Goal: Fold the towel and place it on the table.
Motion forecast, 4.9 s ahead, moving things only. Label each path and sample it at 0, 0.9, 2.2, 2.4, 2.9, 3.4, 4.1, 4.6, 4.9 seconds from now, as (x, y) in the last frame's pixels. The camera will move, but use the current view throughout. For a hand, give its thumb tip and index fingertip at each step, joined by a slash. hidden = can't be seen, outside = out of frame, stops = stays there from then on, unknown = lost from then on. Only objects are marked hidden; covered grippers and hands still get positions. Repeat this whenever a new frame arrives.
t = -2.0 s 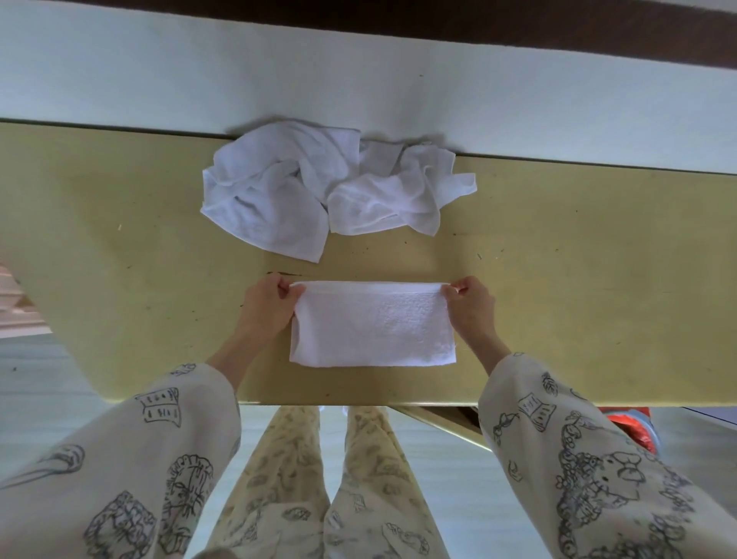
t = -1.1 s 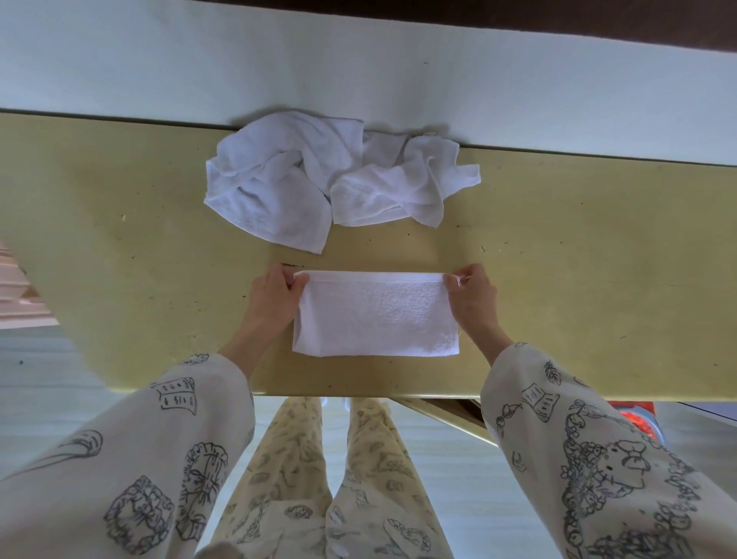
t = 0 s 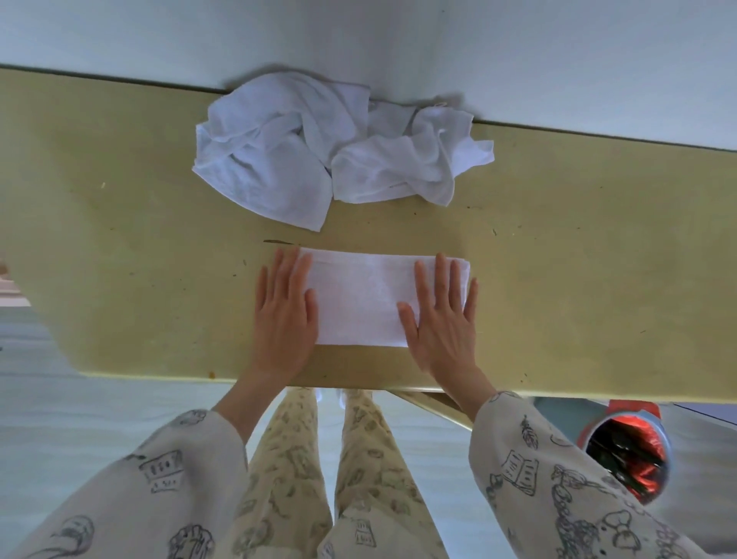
white towel: (371, 299) (366, 300) (439, 299) (431, 303) (428, 300) (419, 299) (420, 300) (417, 310) (417, 312)
left hand: (309, 287)/(305, 253) (307, 281)/(297, 276) (444, 291)/(448, 276) (414, 283)/(423, 270) (403, 324)/(421, 299) (391, 340)/(404, 306) (403, 335)/(411, 291) (408, 285)/(402, 280) (398, 313)/(379, 304)
right hand: (404, 298)/(422, 261) (360, 299)/(376, 261) (470, 309)/(465, 328) (467, 307)/(460, 305) (466, 314)/(466, 307) (435, 290)/(443, 262) (433, 293)/(445, 260) (431, 294)/(432, 261) (429, 296)/(429, 261)

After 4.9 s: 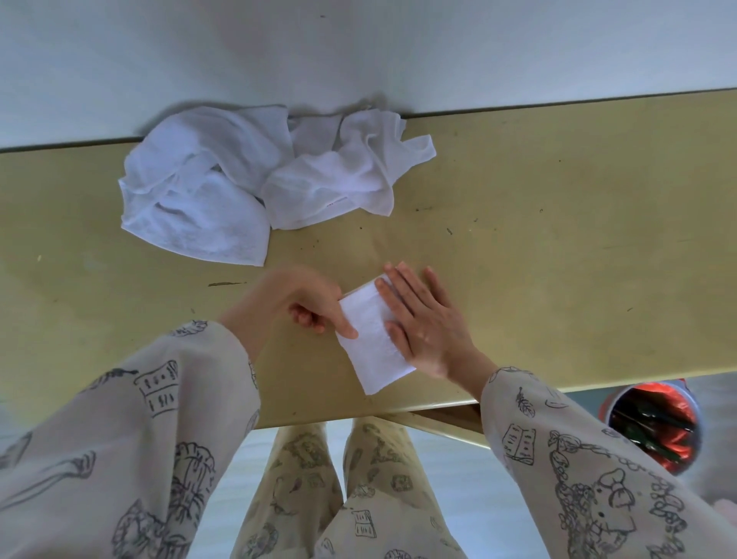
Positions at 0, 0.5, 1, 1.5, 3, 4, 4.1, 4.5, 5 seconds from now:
white towel: (378, 332) (376, 331) (373, 332) (393, 335) hidden hidden hidden hidden hidden
left hand: (355, 338)/(336, 332) (333, 295)/(335, 286) (387, 360)/(352, 304) (369, 299)/(354, 277) outside unknown
right hand: (388, 313)/(385, 275) (388, 316)/(383, 277) (388, 316)/(384, 275) (446, 315)/(444, 304) outside unknown

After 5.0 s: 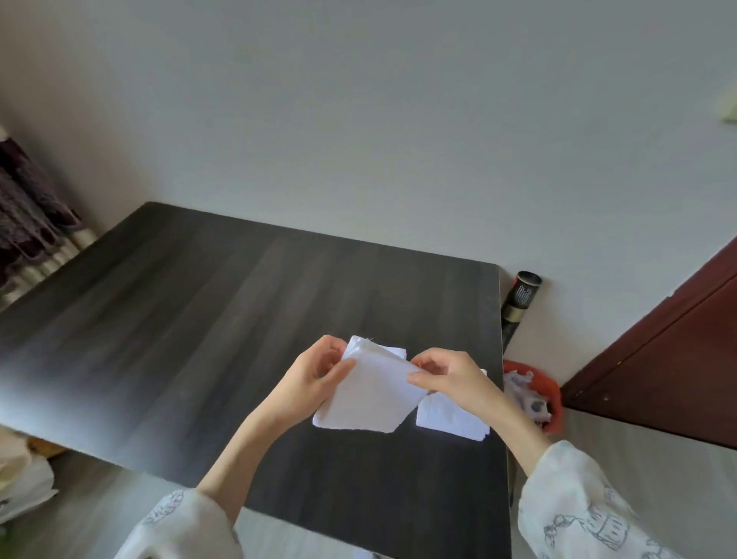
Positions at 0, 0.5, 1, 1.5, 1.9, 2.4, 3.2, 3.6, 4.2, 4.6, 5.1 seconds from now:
white towel: (368, 390) (385, 343) (370, 346) (370, 347) (370, 349) (369, 351) (396, 377) hidden hidden hidden hidden
left hand: (354, 358)/(351, 362) (364, 331)/(364, 338) (353, 339)/(353, 343) (354, 340)/(355, 343) (353, 343)/(354, 344) (353, 350)/(350, 343) (516, 442)/(524, 434) outside unknown
right hand: (406, 374)/(404, 372) (410, 338)/(408, 348) (398, 356)/(397, 353) (402, 353)/(405, 350) (393, 367)/(411, 362) (391, 374)/(412, 363) (610, 536)/(599, 527) unknown

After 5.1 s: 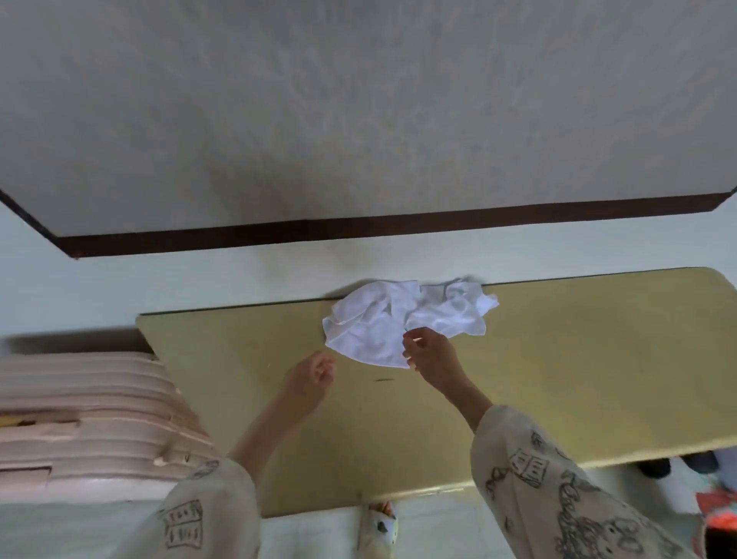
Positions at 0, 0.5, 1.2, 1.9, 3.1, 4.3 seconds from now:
white towel with red label: (385, 297) (375, 299) (378, 268) (323, 293) (339, 423) (340, 423)
left hand: (330, 366)/(336, 358) (338, 316)/(342, 310) (374, 228)/(367, 216) (261, 208)/(268, 215) (269, 415)/(271, 433) (273, 393)/(270, 401)
right hand: (405, 339)/(403, 338) (389, 294)/(391, 293) (373, 215)/(367, 222) (392, 243)/(411, 257) (389, 398)/(404, 414) (385, 372)/(393, 372)

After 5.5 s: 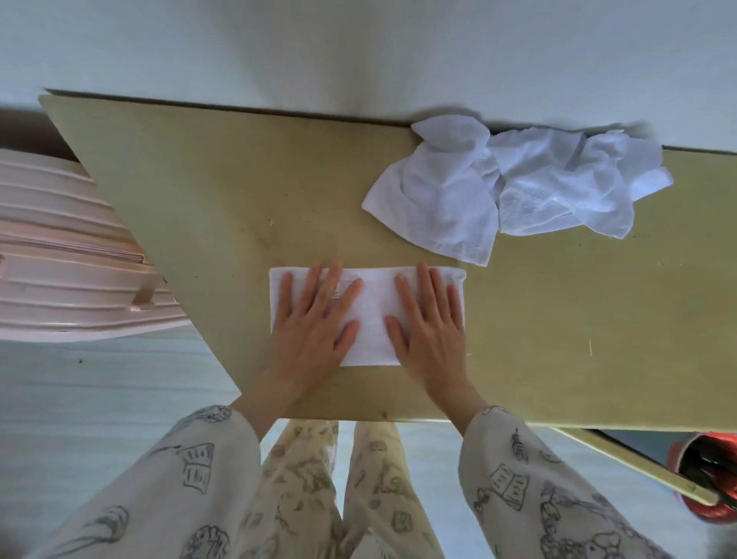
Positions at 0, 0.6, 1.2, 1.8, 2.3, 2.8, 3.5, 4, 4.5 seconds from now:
white towel with red label: (368, 316) (367, 317) (357, 318) (378, 317) (427, 316) (421, 311) (425, 315) (418, 313) (416, 313)
left hand: (350, 321)/(351, 283) (293, 295)/(294, 269) (294, 295)/(275, 294) (325, 293)/(318, 283) (446, 306)/(439, 287) (453, 306)/(459, 294) (404, 322)/(417, 304) (391, 329)/(402, 289) (398, 352)/(400, 282)
right hand: (392, 313)/(404, 277) (387, 311)/(405, 270) (362, 311)/(369, 272) (392, 307)/(391, 275) (470, 331)/(455, 326) (471, 329)/(454, 325) (470, 326)/(468, 326) (432, 316)/(440, 283) (422, 322)/(440, 282)

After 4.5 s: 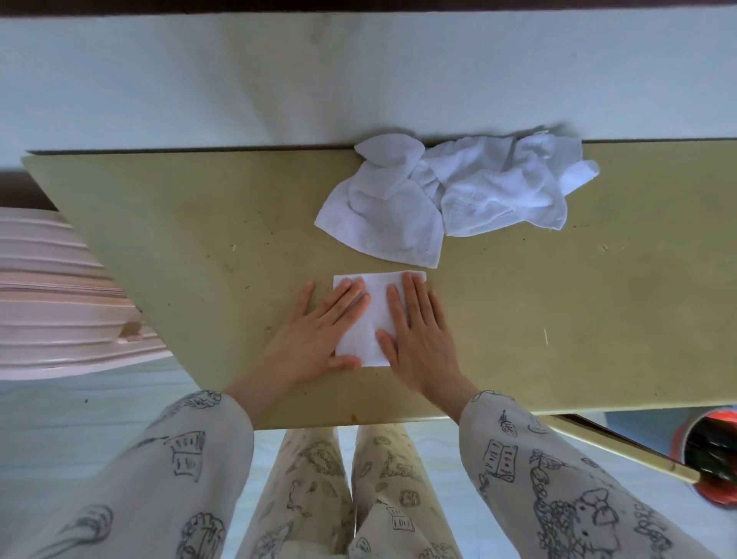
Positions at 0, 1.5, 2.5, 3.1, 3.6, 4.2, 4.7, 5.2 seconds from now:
white towel with red label: (375, 318) (340, 338) hidden hidden hidden hidden hidden outside
left hand: (361, 357)/(359, 291) (353, 314)/(359, 290) unknown
right hand: (382, 326)/(397, 287) (359, 324)/(362, 293) unknown

